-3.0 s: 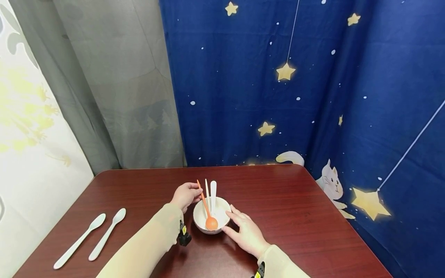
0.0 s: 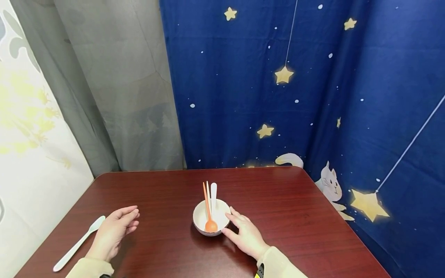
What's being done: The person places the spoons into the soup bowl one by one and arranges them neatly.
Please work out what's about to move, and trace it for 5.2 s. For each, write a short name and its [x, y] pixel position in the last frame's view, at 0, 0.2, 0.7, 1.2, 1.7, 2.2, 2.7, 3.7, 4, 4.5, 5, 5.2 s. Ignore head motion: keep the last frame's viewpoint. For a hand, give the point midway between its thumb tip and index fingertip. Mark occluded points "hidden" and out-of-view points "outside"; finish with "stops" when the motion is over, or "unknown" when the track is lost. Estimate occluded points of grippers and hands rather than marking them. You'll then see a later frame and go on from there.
left hand: [132, 210] [125, 213] [105, 224] [93, 232] [94, 237] [102, 237] [102, 241] [103, 237] [105, 237] [103, 235] [96, 233] [93, 232]

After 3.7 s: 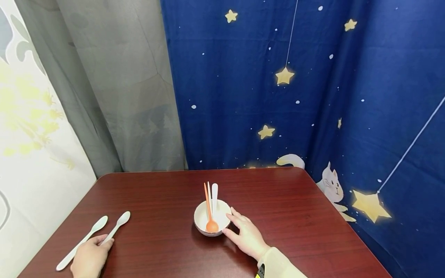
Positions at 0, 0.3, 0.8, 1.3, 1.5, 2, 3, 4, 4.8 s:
pale blue spoon: [112, 234] [112, 234] [113, 234] [110, 230] [110, 228] [111, 227] [117, 226] [136, 213] [159, 203]
left hand: [105, 237] [107, 237] [105, 234] [99, 233] [95, 232] [92, 227] [96, 226] [116, 211] [142, 197]

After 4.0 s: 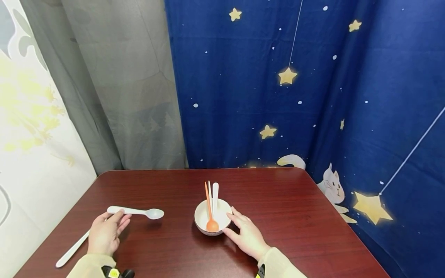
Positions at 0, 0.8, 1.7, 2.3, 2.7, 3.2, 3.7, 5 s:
pale blue spoon: [136, 212] [160, 201] [189, 199] [198, 202] [202, 206] [203, 209] [204, 210] [208, 209]
left hand: [117, 209] [143, 196] [172, 190] [183, 192] [188, 195] [192, 196] [194, 196] [199, 196]

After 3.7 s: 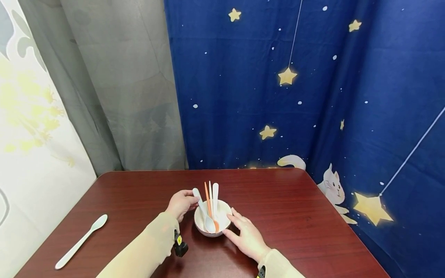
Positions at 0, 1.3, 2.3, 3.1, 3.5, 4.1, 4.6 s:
left hand: [194, 197] [198, 196] [164, 196] [119, 206] [99, 211] [74, 222] [70, 232]

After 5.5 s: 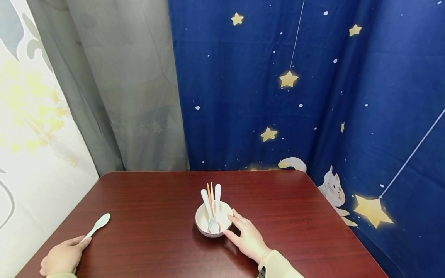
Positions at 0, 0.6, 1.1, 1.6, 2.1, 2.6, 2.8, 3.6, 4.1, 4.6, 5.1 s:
pale green spoon: [86, 238] [84, 240] [85, 237] [90, 235] [89, 230] [89, 226] [93, 229] [102, 224] [112, 214] [124, 208] [131, 204]
left hand: [81, 237] [82, 240] [84, 237] [88, 233] [83, 227] [74, 227] [76, 225] [77, 222] [92, 213] [105, 206] [114, 201]

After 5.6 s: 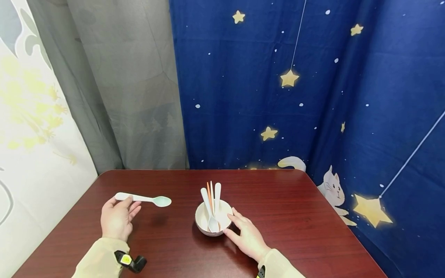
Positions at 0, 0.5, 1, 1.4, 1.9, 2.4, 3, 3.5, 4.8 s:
pale green spoon: [144, 198] [155, 197] [165, 198] [172, 199] [182, 201] [190, 204] [196, 210] [200, 212] [206, 211]
left hand: [126, 194] [137, 192] [148, 193] [156, 193] [166, 195] [173, 196] [181, 200] [188, 199] [195, 197]

